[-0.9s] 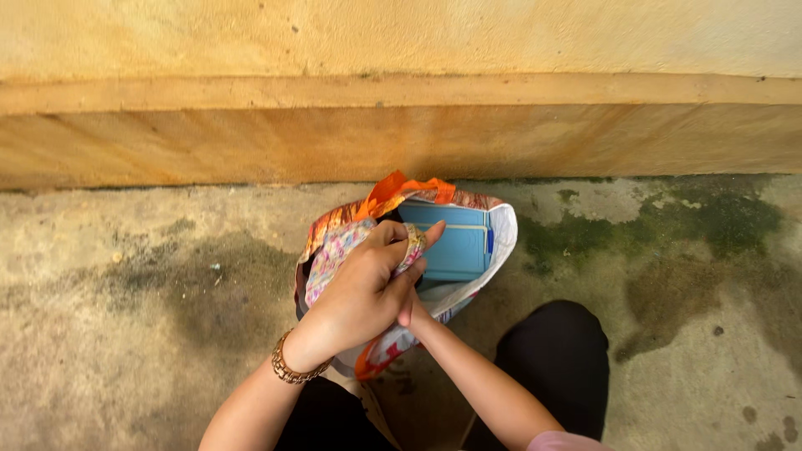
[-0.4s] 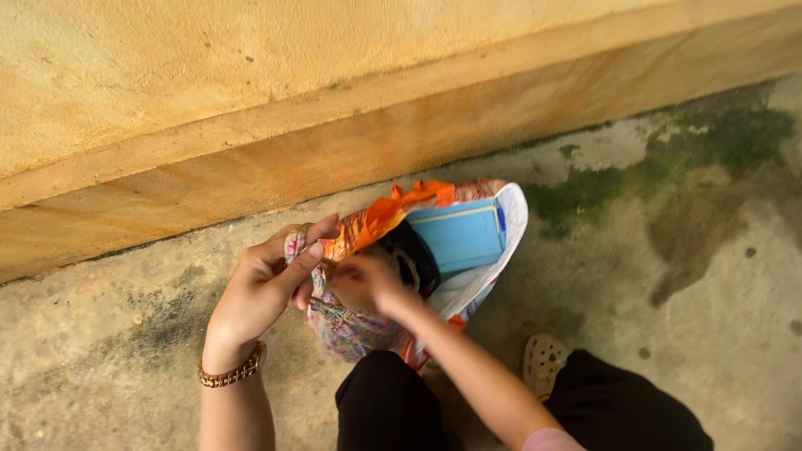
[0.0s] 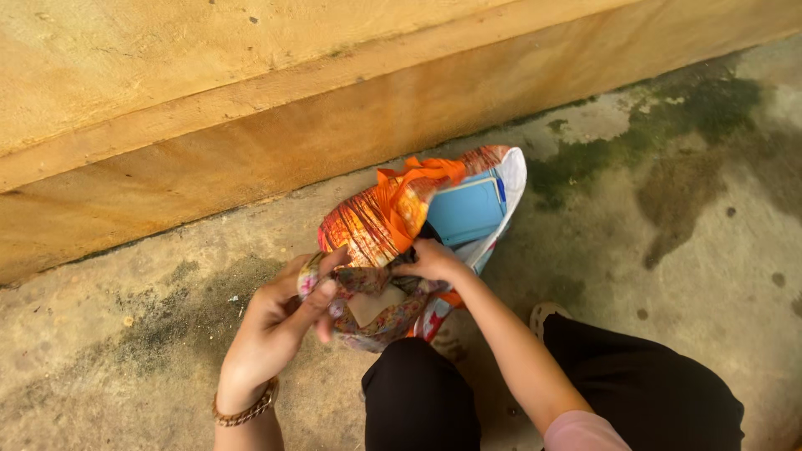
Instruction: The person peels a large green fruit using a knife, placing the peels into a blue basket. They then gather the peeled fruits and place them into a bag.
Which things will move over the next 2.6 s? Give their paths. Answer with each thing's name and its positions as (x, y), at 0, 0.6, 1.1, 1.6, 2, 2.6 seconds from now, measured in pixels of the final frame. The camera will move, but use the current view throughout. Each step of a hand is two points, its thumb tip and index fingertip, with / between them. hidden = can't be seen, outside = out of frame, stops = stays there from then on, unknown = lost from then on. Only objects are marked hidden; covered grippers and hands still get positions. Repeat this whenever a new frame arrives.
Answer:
floral cloth bag: (373, 311) (394, 267) (452, 284) hidden hidden hidden
left hand: (332, 289)/(346, 305) (411, 225)/(426, 197) (473, 245)/(475, 226) (603, 247)/(598, 221) outside outside
right hand: (392, 269)/(404, 253) (429, 239)/(429, 241) (452, 240)/(460, 217) outside outside outside

